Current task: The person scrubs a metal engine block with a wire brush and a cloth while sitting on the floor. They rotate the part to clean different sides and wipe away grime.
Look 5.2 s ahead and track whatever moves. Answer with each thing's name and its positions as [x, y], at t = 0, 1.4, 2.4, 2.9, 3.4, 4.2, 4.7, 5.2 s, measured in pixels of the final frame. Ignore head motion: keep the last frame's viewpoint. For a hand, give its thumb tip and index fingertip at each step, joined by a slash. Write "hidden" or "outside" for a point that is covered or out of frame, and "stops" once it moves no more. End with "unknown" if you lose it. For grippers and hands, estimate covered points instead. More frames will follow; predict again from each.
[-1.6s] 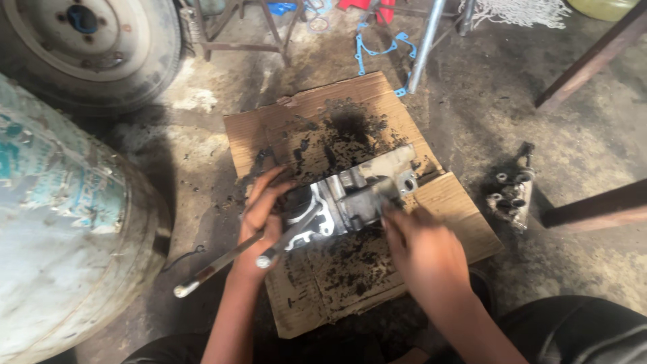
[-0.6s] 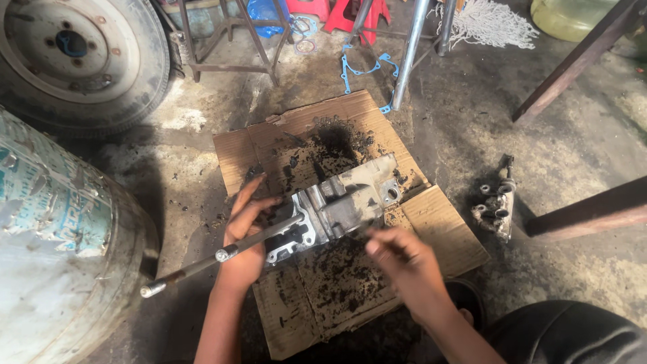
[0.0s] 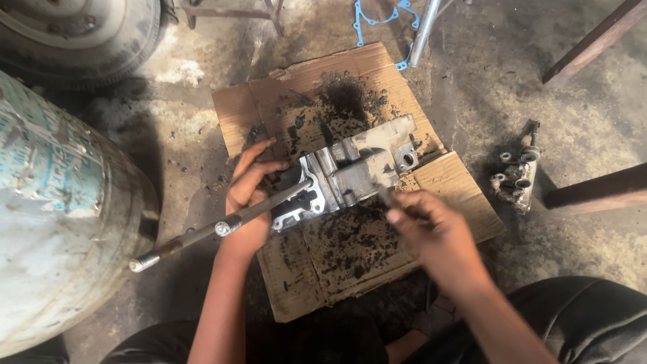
flat metal scraper blade: [392, 202] [396, 194] [374, 206] [367, 197] [359, 213] [372, 209] [374, 199] [378, 210]
left hand: [256, 185]/[284, 165] [263, 198]/[285, 175] [261, 192]/[282, 177] [263, 192]/[281, 181] [266, 194]/[278, 183] [258, 199]/[280, 183] [264, 204]/[286, 185] [260, 198]/[282, 164]
right hand: [391, 218]/[388, 204] [403, 220]/[408, 207] [389, 222]/[381, 216] [399, 222]/[384, 206] [369, 226]/[371, 227] [381, 224]/[379, 215] [382, 222]/[384, 206] [383, 229]/[381, 214]

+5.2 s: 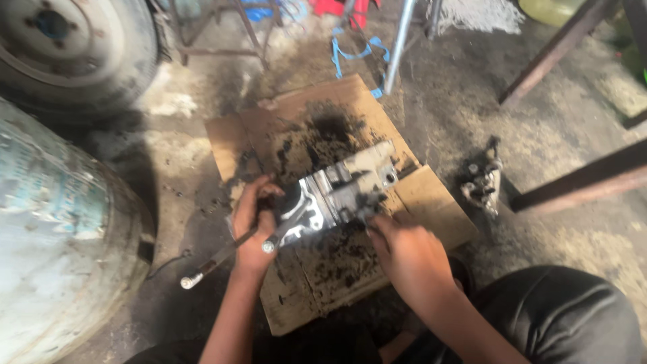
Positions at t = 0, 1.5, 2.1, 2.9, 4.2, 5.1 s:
metal engine block with two long rods: [326, 197] [340, 208] [328, 193] [336, 193] stops
flat metal scraper blade: [368, 218] [377, 207] [399, 223] [393, 228] [460, 235] [424, 255]
left hand: [260, 214]/[280, 182] [283, 224]/[303, 201] [263, 214]/[279, 194] [274, 219]/[286, 202] stops
right hand: [374, 235]/[371, 222] [382, 223]/[381, 211] [393, 230]/[398, 212] [385, 234]/[392, 214] [437, 222]/[453, 219] [431, 241]/[428, 264]

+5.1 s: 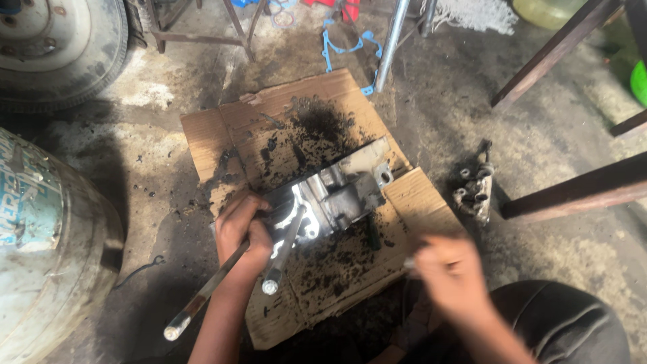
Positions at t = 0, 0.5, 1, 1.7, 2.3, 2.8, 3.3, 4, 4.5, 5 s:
flat metal scraper blade: [412, 266] [347, 272] [344, 275] [388, 211] [375, 207] [363, 226] [372, 237] [386, 256] [377, 261] [409, 226]
right hand: [420, 252]/[415, 275] [345, 290]/[348, 251] [352, 283]/[331, 264] [387, 218]/[394, 217] [376, 216]/[383, 220] [373, 223]/[382, 220] [358, 228]/[355, 250] [379, 212]/[380, 233] [374, 211]/[372, 237] [418, 191]/[402, 202]

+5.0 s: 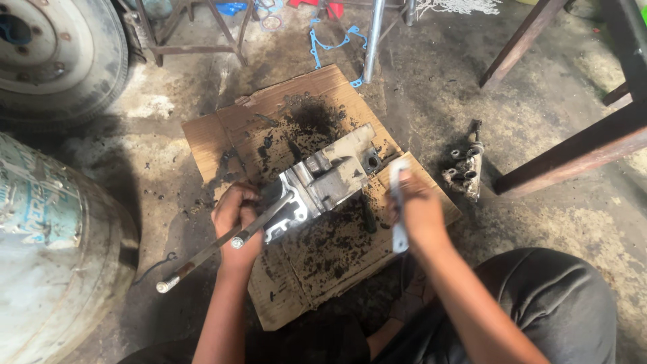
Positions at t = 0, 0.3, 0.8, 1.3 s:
flat metal scraper blade: [398, 206] [398, 190] [380, 176] [426, 166]
left hand: [240, 211]/[252, 201] [241, 211]/[252, 203] [234, 205]/[247, 205] [227, 209]/[241, 211]
right hand: [404, 173]/[391, 185] [396, 169]/[388, 167] [383, 178]/[386, 181] [421, 179]/[430, 161]

